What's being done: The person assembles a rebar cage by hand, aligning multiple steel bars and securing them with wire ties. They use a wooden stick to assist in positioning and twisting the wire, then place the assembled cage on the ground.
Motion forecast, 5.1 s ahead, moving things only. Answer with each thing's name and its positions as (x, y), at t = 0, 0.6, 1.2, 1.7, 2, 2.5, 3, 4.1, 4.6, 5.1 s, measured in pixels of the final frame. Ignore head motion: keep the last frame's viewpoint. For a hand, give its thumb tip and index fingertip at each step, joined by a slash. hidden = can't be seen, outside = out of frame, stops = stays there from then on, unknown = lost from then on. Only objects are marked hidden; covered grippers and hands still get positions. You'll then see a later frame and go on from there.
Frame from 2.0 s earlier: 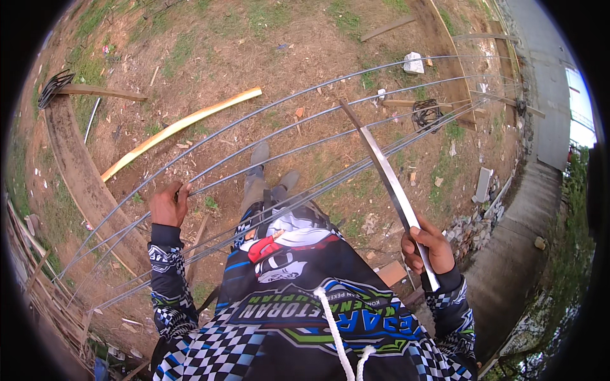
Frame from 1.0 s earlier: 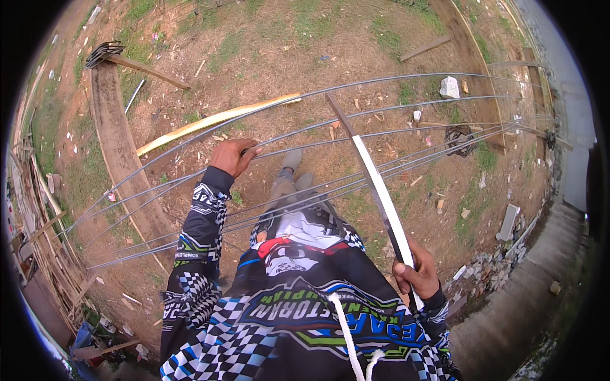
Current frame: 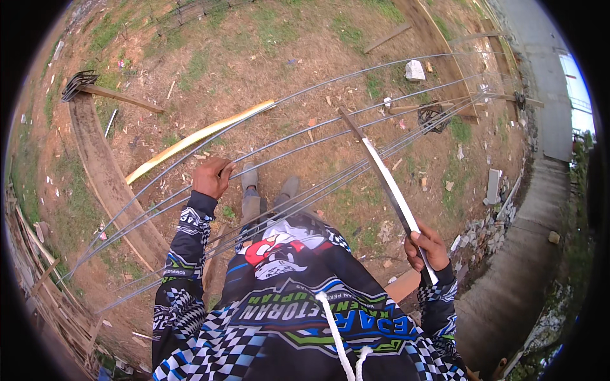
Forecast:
long flat metal bar tool with rusty tip: (394, 187) (381, 191) (400, 183) (359, 196) (358, 203) (373, 199) (368, 196) (349, 199) (332, 207) (342, 205)
long thin steel rebar: (295, 133) (287, 135) (266, 145) (252, 142) (255, 144) (256, 146) (259, 144) (248, 150) (240, 152) (200, 177)
left hand: (233, 166)/(229, 163) (234, 163)/(230, 164) (224, 169)/(219, 165) (188, 182)/(186, 180) (198, 177)/(196, 177) (186, 183)/(184, 178) (186, 186)/(184, 180) (188, 186)/(185, 182) (174, 192)/(171, 191) (203, 180)/(198, 178)
right hand: (416, 234)/(406, 217) (398, 230)/(388, 214) (415, 240)/(419, 212) (384, 260)/(384, 231) (378, 259)/(377, 232) (395, 261)/(393, 234) (394, 253)/(389, 229) (361, 258)/(368, 227) (354, 273)/(357, 240) (355, 264)/(362, 236)

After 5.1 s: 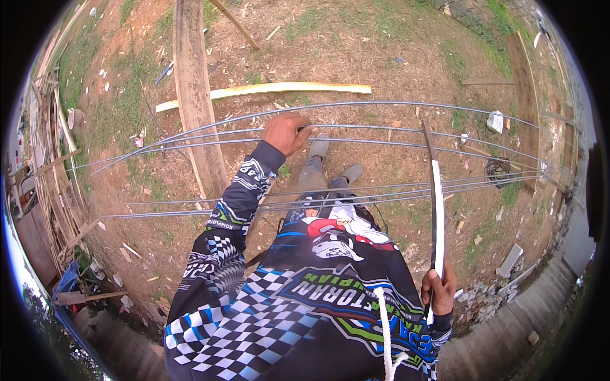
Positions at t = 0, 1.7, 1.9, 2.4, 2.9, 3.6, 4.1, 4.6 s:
long flat metal bar tool with rusty tip: (437, 214) (420, 185) (421, 181) (437, 186) (462, 192) (449, 218) (464, 249) (478, 265)
long thin steel rebar: (310, 126) (424, 140) (418, 138) (412, 107) (405, 106) (407, 108) (443, 112) (515, 152)
left hand: (313, 130)/(307, 126) (348, 135)/(341, 132) (342, 139)/(333, 135) (283, 113)/(277, 107) (270, 103)/(250, 114) (264, 106)/(252, 110) (391, 108)/(377, 99) (510, 154)/(505, 145)
right hand: (431, 270)/(439, 248) (382, 245)/(390, 231) (381, 242)/(387, 229) (395, 238)/(401, 227) (413, 242)/(418, 234) (407, 254)/(412, 249) (433, 275)/(434, 271) (467, 272)/(464, 271)

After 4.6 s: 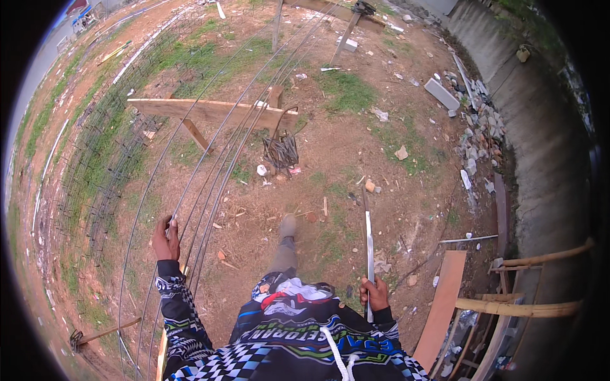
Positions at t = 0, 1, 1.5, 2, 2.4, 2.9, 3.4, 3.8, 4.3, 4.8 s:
long flat metal bar tool with rusty tip: (369, 248) (381, 65) (353, 10) outside outside outside outside outside (342, 8) outside
long thin steel rebar: (184, 195) (273, 57) (281, 56) (286, 59) (285, 61) (287, 65) (288, 64) (284, 63) (296, 57) (295, 56)
left hand: (173, 221)/(171, 219) (277, 55)/(269, 60) (278, 57)/(276, 61) (279, 61)/(277, 63) (278, 64)/(277, 64) (282, 69)/(279, 66) (282, 69)/(280, 66) (277, 67)/(275, 65) (291, 57)/(289, 60) (291, 57)/(289, 58)
right hand: (363, 280)/(364, 280) (391, 74)/(392, 80) (364, 10)/(364, 15) outside outside outside outside outside outside/(360, 2) outside

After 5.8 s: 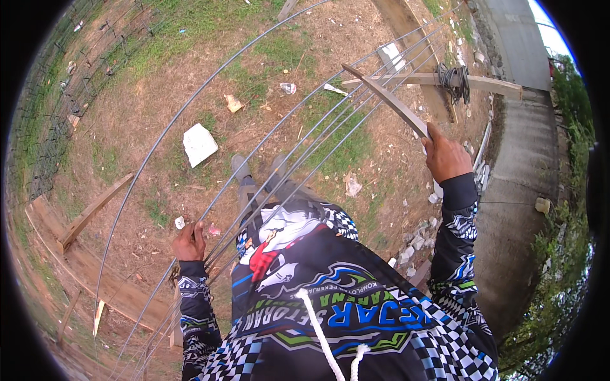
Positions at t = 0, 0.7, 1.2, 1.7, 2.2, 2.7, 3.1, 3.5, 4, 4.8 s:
long flat metal bar tool with rusty tip: (405, 114) (467, 110) (441, 120) (453, 90) (467, 65) (463, 51) (465, 41) (462, 37) (460, 42) (446, 30)
long thin steel rebar: (209, 208) (218, 209) (276, 147) (307, 114) (305, 122) (306, 127) (314, 116) (313, 118) (310, 117) (305, 119)
left hand: (198, 224)/(196, 222) (210, 223)/(198, 214) (286, 150)/(275, 145) (310, 116)/(301, 121) (303, 129)/(295, 129) (304, 131)/(297, 135) (301, 132)/(295, 138) (300, 132)/(294, 137) (300, 133)/(292, 138) (289, 139)/(280, 139)
right hand: (428, 140)/(432, 128) (488, 158)/(491, 148) (451, 148)/(453, 140) (464, 118)/(465, 110) (487, 82)/(485, 79) (486, 64)/(485, 62) (490, 50)/(486, 46) (486, 44)/(489, 45) (481, 53)/(482, 54) (466, 62)/(467, 59)

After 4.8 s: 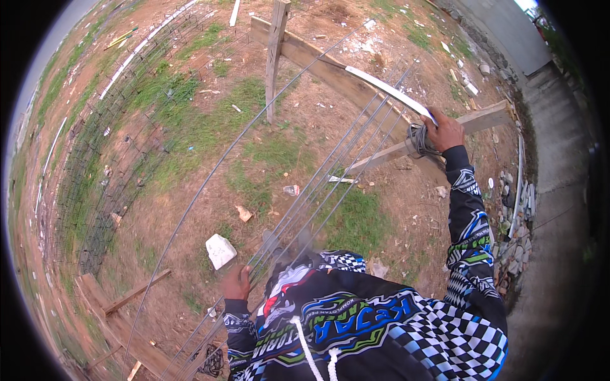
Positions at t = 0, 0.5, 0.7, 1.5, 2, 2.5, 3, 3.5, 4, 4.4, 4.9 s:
long flat metal bar tool with rusty tip: (386, 89) (301, 172) (291, 170) (296, 161) (286, 200) (317, 195) (371, 179) (386, 178) (356, 172) (366, 179) (382, 160)
long thin steel rebar: (262, 248) (240, 258) (210, 248) (189, 292) (210, 250) (223, 242) (219, 252) (216, 252) (261, 190) (242, 224) (249, 212)
left hand: (246, 269)/(243, 267) (230, 275)/(227, 277) (203, 255)/(200, 260) (207, 279)/(188, 276) (210, 265)/(201, 259) (216, 255)/(214, 256) (216, 257)/(215, 258) (186, 301)/(185, 305) (259, 194)/(258, 202) (209, 273)/(210, 280) (245, 217)/(244, 224)
right hand: (424, 117)/(428, 111) (337, 225)/(346, 229) (334, 227)/(340, 227) (338, 218)/(344, 224) (330, 242)/(336, 240) (343, 248)/(346, 244) (389, 222)/(398, 229) (394, 224)/(397, 235) (368, 219)/(370, 228) (376, 229)/(378, 241) (394, 203)/(397, 215)

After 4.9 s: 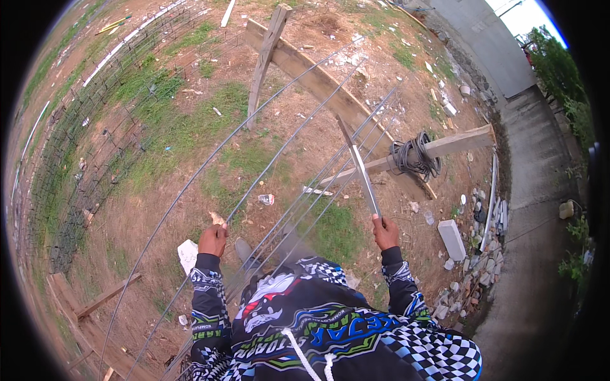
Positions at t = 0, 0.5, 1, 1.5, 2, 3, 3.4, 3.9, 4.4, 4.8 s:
long flat metal bar tool with rusty tip: (364, 174) (371, 131) (378, 119) (379, 119) (364, 131) (342, 129) (290, 151) (288, 139) (280, 141) (279, 140)
long thin steel rebar: (228, 220) (214, 225) (211, 229) (213, 230) (210, 225) (187, 254) (157, 298) (147, 257) (137, 256) (137, 256)
left hand: (224, 225)/(222, 231) (214, 230)/(209, 240) (214, 230)/(209, 240) (216, 230)/(211, 238) (212, 224)/(207, 234) (212, 250)/(199, 244) (157, 296)/(154, 304) (138, 261)/(142, 257) (187, 342)/(189, 356) (195, 343)/(193, 336)
right hand: (374, 216)/(376, 227) (393, 159)/(399, 161) (404, 142)/(410, 141) (403, 142)/(411, 140) (381, 162)/(389, 162) (364, 173)/(359, 181) (324, 189)/(322, 197) (317, 185)/(316, 194) stops

